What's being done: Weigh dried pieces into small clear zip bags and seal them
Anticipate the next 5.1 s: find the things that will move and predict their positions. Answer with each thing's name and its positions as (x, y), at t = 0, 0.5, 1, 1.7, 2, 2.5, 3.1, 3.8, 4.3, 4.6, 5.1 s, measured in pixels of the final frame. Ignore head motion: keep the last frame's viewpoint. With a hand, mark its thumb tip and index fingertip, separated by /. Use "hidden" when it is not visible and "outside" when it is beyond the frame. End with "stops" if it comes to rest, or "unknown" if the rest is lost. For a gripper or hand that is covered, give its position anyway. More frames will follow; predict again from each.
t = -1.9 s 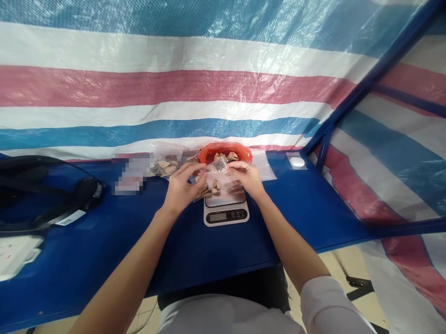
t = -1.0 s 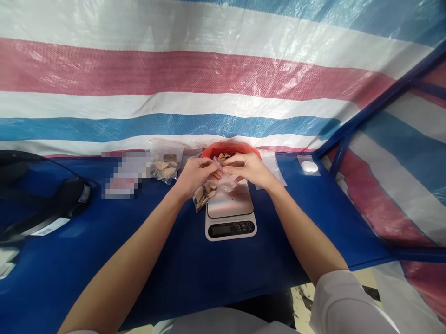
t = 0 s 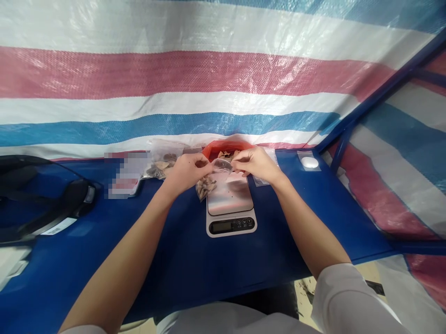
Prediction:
small clear zip bag: (214, 179) (214, 180) (218, 176) (216, 178) (218, 174) (217, 166) (212, 152) (216, 139) stops
left hand: (215, 165)/(209, 173) (213, 168)/(209, 170) (225, 180)/(221, 158) (228, 179)/(225, 157) (227, 179)/(223, 157) (217, 176)/(210, 171) (211, 157)/(202, 155) (213, 139)/(204, 132) (214, 127)/(208, 131) (216, 123)/(209, 133) (216, 127)/(207, 134)
right hand: (230, 166)/(230, 168) (229, 169)/(227, 170) (230, 165)/(230, 169) (218, 169)/(219, 171) (222, 166)/(220, 171) (233, 156)/(233, 158) (232, 137)/(229, 138) (237, 139)/(236, 143) (236, 146)/(234, 151) (233, 148)/(231, 151) (233, 150)/(232, 155)

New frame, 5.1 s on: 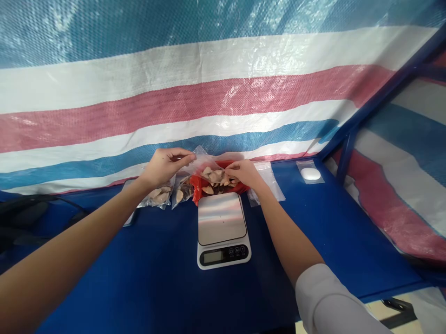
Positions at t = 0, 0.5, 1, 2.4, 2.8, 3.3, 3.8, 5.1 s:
small clear zip bag: (204, 165) (202, 167) (199, 165) (199, 158) (201, 157) (203, 159) (193, 160) (208, 194)
left hand: (199, 157)/(195, 160) (189, 164)/(186, 165) (185, 159)/(184, 163) (189, 154)/(188, 159) (189, 152)/(189, 157) (194, 153)/(193, 157) (179, 155)/(180, 161) (191, 192)/(195, 188)
right hand: (225, 171)/(224, 176) (224, 171)/(222, 174) (218, 174)/(219, 178) (220, 168)/(219, 170) (225, 161)/(224, 163) (226, 166)/(225, 168) (218, 167)/(217, 171) (227, 189)/(229, 182)

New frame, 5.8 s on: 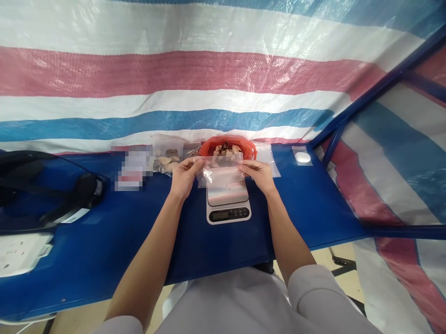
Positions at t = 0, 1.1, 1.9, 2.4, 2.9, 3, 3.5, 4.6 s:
small clear zip bag: (221, 173) (266, 160) (266, 158) (269, 158) (266, 161) stops
left hand: (205, 161)/(204, 160) (263, 157)/(259, 159) (268, 178)/(270, 174) (269, 177)/(268, 175) (266, 180)/(264, 172) (266, 180)/(263, 172) (269, 181)/(263, 173) (200, 190)/(199, 178)
right hand: (239, 167)/(239, 164) (273, 148)/(270, 146) (266, 144)/(263, 143) (270, 149)/(263, 146) (258, 160)/(252, 155) (257, 160)/(251, 155) (264, 154)/(257, 151) (252, 188)/(246, 179)

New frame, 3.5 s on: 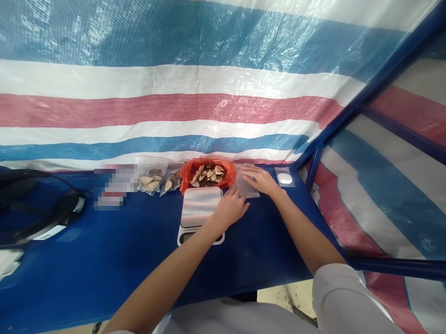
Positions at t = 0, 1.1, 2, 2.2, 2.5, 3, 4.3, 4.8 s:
small clear zip bag of dried pieces: (151, 177) (151, 177) (151, 177) (151, 177) (151, 177) (151, 177) (146, 187) (189, 195)
left hand: (248, 203)/(244, 195) (176, 211)/(179, 199) (180, 213)/(181, 198) (179, 213)/(180, 200) (168, 207)/(173, 198) (156, 193)/(164, 179) (150, 186)/(149, 180) (172, 199)/(174, 192)
right hand: (244, 176)/(238, 173) (231, 210)/(226, 201) (230, 211)/(226, 199) (230, 211)/(226, 200) (231, 208)/(226, 199) (229, 206)/(225, 199) (220, 204)/(211, 196) (206, 193)/(207, 180)

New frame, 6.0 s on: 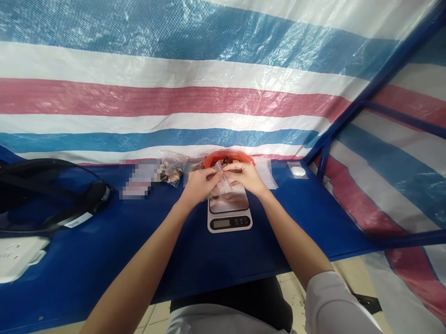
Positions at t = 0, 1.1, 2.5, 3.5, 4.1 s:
left hand: (223, 174)/(222, 182) (217, 169)/(213, 174) (221, 173)/(219, 178) (223, 167)/(213, 180) (214, 170)/(207, 173)

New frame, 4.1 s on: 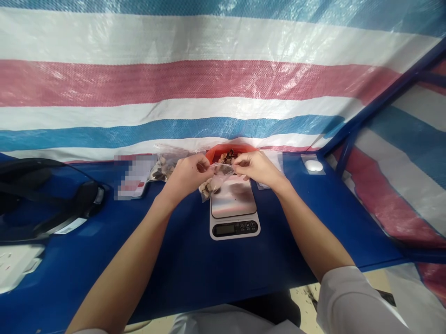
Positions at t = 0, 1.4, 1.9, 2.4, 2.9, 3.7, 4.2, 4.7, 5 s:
small clear zip bag of dried pieces: (216, 181) (218, 181) (217, 172) (215, 155) (220, 146) (222, 142) (220, 141) (216, 140) (213, 142)
left hand: (215, 169)/(207, 172) (224, 183)/(224, 160) (218, 183)/(214, 174) (209, 163)/(202, 160) (213, 148)/(207, 141) (213, 129)/(208, 131) (217, 125)/(210, 130) (210, 127)/(205, 131) (211, 127)/(205, 133)
right hand: (233, 169)/(232, 172) (218, 168)/(227, 177) (230, 161)/(228, 161) (239, 138)/(237, 136) (241, 139)/(239, 143) (238, 146)/(236, 150) (235, 151)/(231, 153) (235, 148)/(231, 149) (230, 153)/(227, 155)

